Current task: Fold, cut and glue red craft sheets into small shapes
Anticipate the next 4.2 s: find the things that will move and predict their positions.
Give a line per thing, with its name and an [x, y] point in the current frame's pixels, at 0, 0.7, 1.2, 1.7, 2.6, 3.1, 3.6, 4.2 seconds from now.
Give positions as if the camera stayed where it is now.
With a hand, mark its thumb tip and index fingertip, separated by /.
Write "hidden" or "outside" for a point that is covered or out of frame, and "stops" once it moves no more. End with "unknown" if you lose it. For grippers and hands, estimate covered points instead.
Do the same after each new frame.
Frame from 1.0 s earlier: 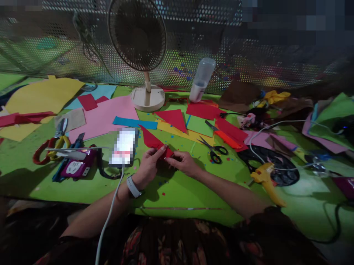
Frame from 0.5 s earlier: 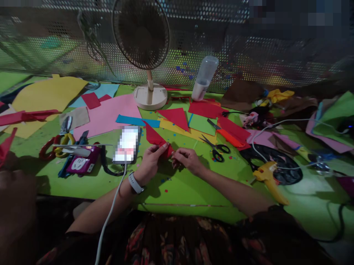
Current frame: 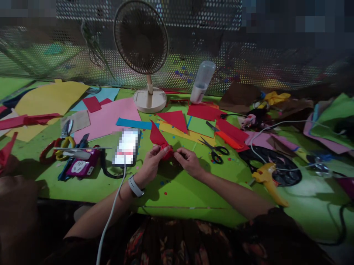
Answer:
red folded craft sheet: [160, 141] [181, 146] [173, 140] [163, 140] [169, 147] [170, 144] [174, 141] [173, 143]
left hand: [169, 149]/[168, 148] [172, 156]/[172, 149] [145, 136]/[156, 136] [165, 145]/[165, 145] [167, 149]/[167, 146] [171, 149]/[170, 148] [176, 151]/[177, 150] [174, 152]/[173, 150]
right hand: [174, 154]/[173, 157] [185, 142]/[185, 148] [185, 142]/[184, 152] [178, 148]/[176, 155] [176, 163]/[168, 161] [174, 162]/[170, 160] [177, 154]/[178, 159] [176, 155]/[179, 160]

